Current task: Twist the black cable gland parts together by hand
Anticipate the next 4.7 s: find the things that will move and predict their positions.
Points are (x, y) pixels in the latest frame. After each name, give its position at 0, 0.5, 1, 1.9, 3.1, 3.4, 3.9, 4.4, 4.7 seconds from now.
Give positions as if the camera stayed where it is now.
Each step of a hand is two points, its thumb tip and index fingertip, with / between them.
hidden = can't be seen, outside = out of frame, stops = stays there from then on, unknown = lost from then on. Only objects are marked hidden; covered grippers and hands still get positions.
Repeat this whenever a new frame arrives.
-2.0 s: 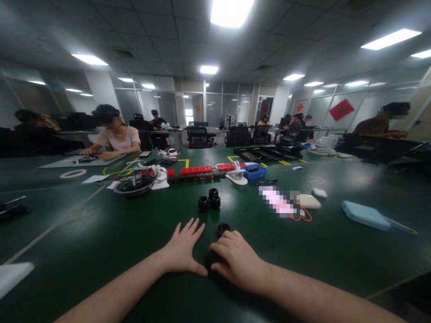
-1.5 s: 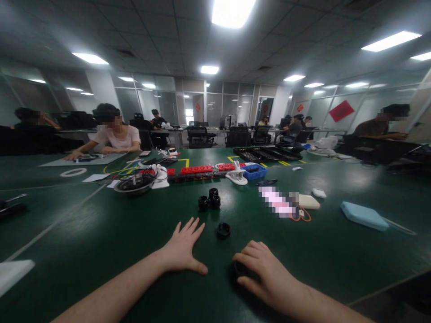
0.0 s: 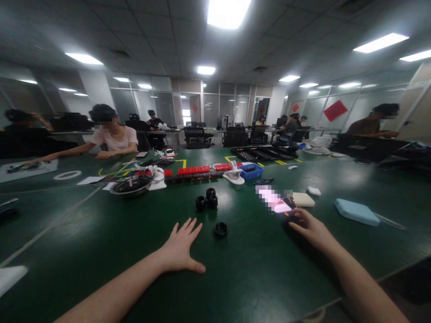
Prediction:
black cable gland nut: (220, 231) (220, 231) (220, 231) (214, 249) (312, 203) (302, 211) (296, 217) stops
right hand: (290, 222)/(288, 213) (290, 223)/(291, 212) (282, 216)/(282, 209) (208, 260)/(215, 250) (303, 204)/(313, 200) (298, 211)/(303, 203) (290, 223)/(290, 212) (292, 218)/(297, 205) (278, 214)/(280, 202)

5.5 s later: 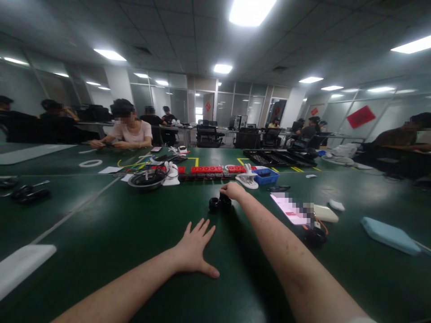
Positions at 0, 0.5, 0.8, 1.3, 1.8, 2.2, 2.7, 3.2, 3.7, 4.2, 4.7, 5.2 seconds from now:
black cable gland: (224, 196) (231, 196) (241, 199) (252, 209) (255, 227) (244, 247) (216, 262) (213, 260) (219, 255) (218, 254) (217, 252) (218, 245)
right hand: (222, 191)/(223, 189) (227, 191)/(228, 189) (237, 193)/(237, 191) (248, 206)/(248, 203) (251, 220)/(248, 221) (242, 241)/(235, 238) (222, 265)/(210, 257) (216, 264)/(213, 260) (215, 268)/(213, 251) (217, 264)/(215, 250) (221, 255)/(214, 246) (221, 249)/(215, 238)

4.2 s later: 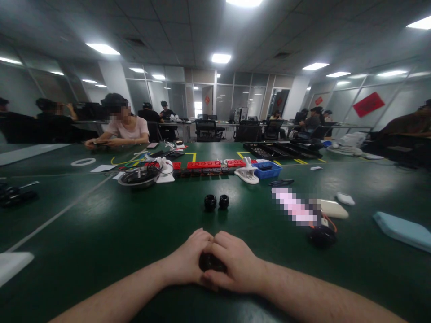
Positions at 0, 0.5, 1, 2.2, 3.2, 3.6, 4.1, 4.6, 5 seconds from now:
black cable gland: (210, 261) (209, 259) (210, 251) (207, 249) (203, 248) (206, 243) stops
left hand: (216, 289)/(220, 260) (216, 279)/(219, 258) (217, 268)/(216, 251) (214, 261)/(213, 247) (208, 254)/(209, 249) (209, 251)/(208, 245) (211, 251)/(207, 242) (215, 253)/(207, 242) (214, 255)/(207, 241)
right hand: (206, 277)/(205, 258) (211, 266)/(204, 254) (212, 258)/(206, 244) (214, 253)/(205, 242) (208, 269)/(201, 262) (207, 275)/(202, 267) (212, 257)/(216, 263) (215, 243)/(221, 248) (215, 241)/(222, 242)

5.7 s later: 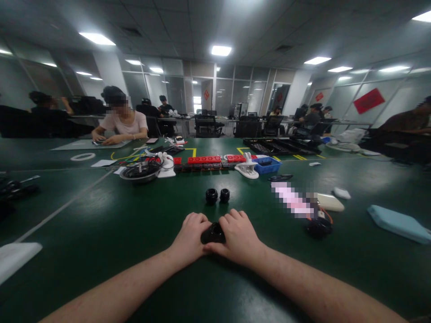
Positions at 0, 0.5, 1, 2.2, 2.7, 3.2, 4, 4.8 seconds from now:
left hand: (217, 245)/(211, 234) (213, 245)/(212, 237) (213, 244)/(212, 237) (212, 244)/(212, 240) (211, 242)/(211, 237) (213, 241)/(211, 233) (218, 244)/(211, 231) (219, 255)/(212, 214)
right hand: (207, 245)/(222, 230) (213, 242)/(216, 232) (213, 243)/(217, 233) (203, 265)/(213, 249) (207, 270)/(209, 256) (210, 264)/(217, 256) (218, 229)/(227, 231) (212, 243)/(222, 231)

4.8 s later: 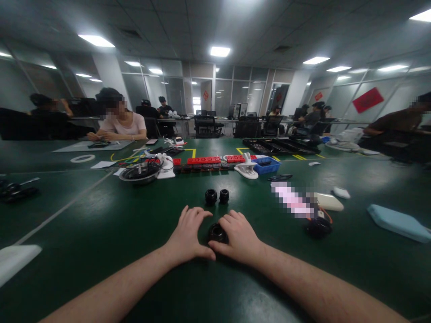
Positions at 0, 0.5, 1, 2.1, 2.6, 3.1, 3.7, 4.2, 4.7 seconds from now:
right hand: (211, 244)/(221, 233) (212, 244)/(221, 234) (212, 243)/(222, 235) (211, 240)/(213, 227) (210, 240)/(213, 229) (210, 240)/(213, 229) (211, 239)/(212, 228) stops

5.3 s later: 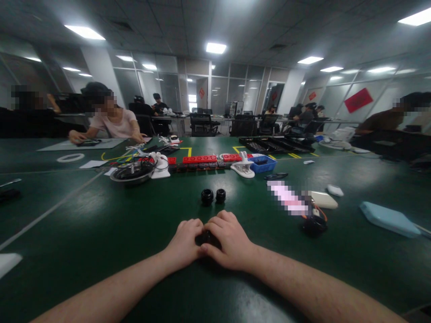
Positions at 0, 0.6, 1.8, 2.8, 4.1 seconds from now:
black cable gland: (206, 239) (200, 238) (204, 229) (209, 234) (208, 237)
right hand: (203, 249)/(205, 236) (198, 264)/(202, 248) (211, 238)/(217, 243) (202, 249)/(220, 233) (210, 242)/(208, 229)

